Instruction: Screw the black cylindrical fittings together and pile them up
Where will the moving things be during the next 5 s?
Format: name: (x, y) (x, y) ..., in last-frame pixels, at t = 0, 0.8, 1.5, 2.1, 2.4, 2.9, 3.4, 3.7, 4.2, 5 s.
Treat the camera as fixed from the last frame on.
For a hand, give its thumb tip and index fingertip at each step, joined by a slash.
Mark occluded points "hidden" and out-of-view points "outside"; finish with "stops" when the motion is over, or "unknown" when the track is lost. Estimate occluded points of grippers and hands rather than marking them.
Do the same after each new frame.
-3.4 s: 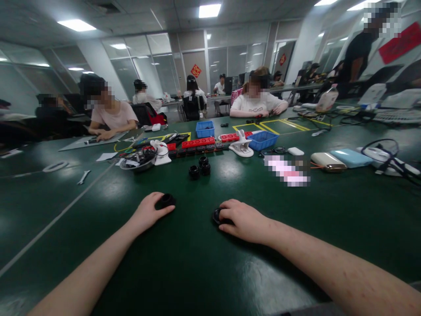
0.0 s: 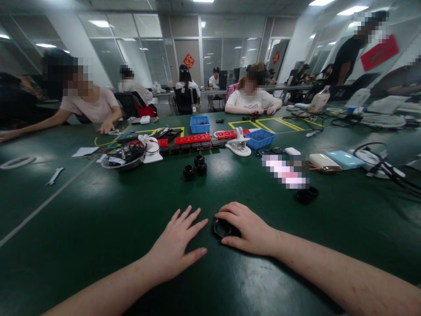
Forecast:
black hexagonal ring nut: (222, 228) (250, 209) (272, 197) (281, 195) (313, 172) (325, 175) (317, 180) (313, 184) (311, 186) (310, 188)
right hand: (223, 244)/(215, 216) (250, 219)/(244, 204) (268, 202)/(270, 194) (281, 197)/(281, 187) (302, 171)/(313, 160) (309, 171)/(317, 174) unknown

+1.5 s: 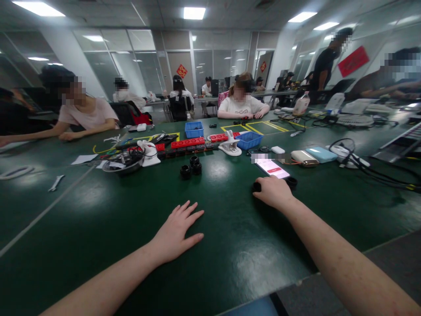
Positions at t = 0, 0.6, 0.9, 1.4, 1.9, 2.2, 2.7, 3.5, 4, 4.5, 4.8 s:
black hexagonal ring nut: (259, 187) (266, 185) (288, 163) (299, 165) (294, 171) (291, 174) (290, 176) (290, 178) stops
right hand: (255, 192)/(256, 185) (265, 186)/(265, 179) (280, 163)/(288, 154) (286, 163)/(293, 165) unknown

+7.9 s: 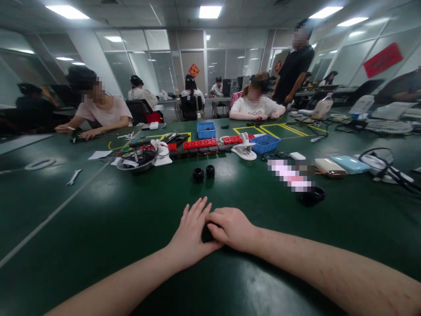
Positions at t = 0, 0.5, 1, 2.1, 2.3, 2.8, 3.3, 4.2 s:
black cylindrical fitting with nut: (209, 232) (208, 241) (210, 241) (207, 242) (212, 239) (208, 239) (206, 238) (205, 240)
left hand: (219, 242)/(213, 207) (211, 249)/(220, 221) (213, 252)/(222, 224) (214, 247)/(222, 227) (217, 248)/(219, 219) (207, 243)/(217, 221) stops
right hand: (209, 225)/(207, 225) (209, 233)/(209, 233) (208, 247)/(207, 229) (216, 252)/(209, 253) (213, 241)/(207, 224) (220, 240)/(209, 233) (218, 259)/(215, 255) (219, 250)/(214, 248)

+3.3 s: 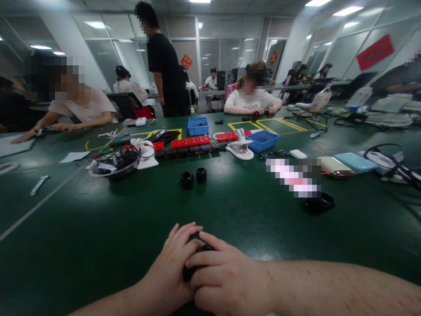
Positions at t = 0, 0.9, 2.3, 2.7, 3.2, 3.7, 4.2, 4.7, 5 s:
left hand: (196, 274)/(207, 243) (197, 277)/(208, 245) (201, 279)/(208, 245) (204, 284)/(209, 240) (198, 283)/(208, 246) (203, 282)/(209, 245) (194, 279)/(207, 243) (202, 283)/(210, 245) (207, 286)/(211, 242)
right hand: outside/(202, 307) (207, 302)/(201, 296) (205, 306)/(193, 301) (191, 305)/(188, 255) (203, 294)/(191, 289) (206, 306)/(190, 300) (193, 287)/(194, 261) (212, 294)/(195, 293) (216, 300)/(196, 295)

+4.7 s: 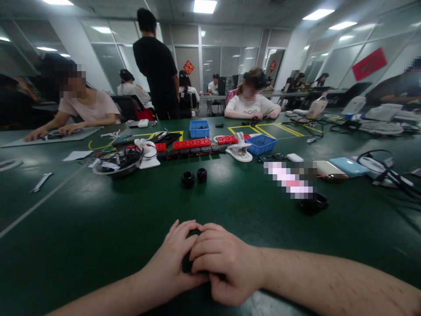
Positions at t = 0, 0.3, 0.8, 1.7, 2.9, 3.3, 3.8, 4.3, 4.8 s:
black cylindrical fitting with nut: (191, 258) (191, 263) (201, 259) (192, 263) (191, 263) (205, 257) (201, 262) (192, 263) (207, 256)
left hand: (202, 274)/(209, 240) (206, 277)/(210, 237) (196, 274)/(210, 241) (201, 273)/(211, 240) (200, 274)/(208, 243) (204, 279)/(211, 236) (193, 271)/(211, 239) (201, 274)/(208, 247) (196, 286)/(198, 217)
right hand: (212, 280)/(196, 279) (215, 283)/(197, 279) (195, 278)/(197, 251) (213, 289)/(202, 288) (213, 284)/(208, 291) (197, 290)/(196, 249) (202, 274)/(194, 263) (213, 286)/(207, 289) (226, 245)/(210, 229)

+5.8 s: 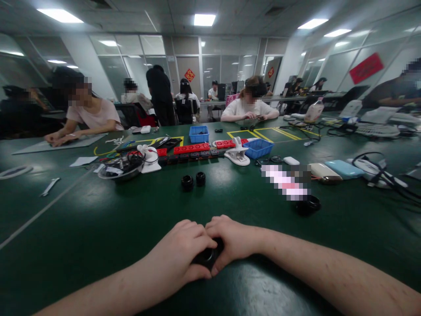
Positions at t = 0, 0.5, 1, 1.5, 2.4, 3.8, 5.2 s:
left hand: (208, 275)/(217, 251) (229, 279)/(207, 243) (194, 260)/(221, 260) (202, 269)/(215, 249) (198, 260)/(222, 260) (205, 280)/(215, 235) (206, 270)/(224, 260)
right hand: (213, 278)/(208, 252) (215, 275)/(204, 249) (214, 277)/(207, 250) (213, 278)/(209, 251) (214, 279)/(208, 251) (213, 279)/(199, 246) (214, 279)/(209, 251)

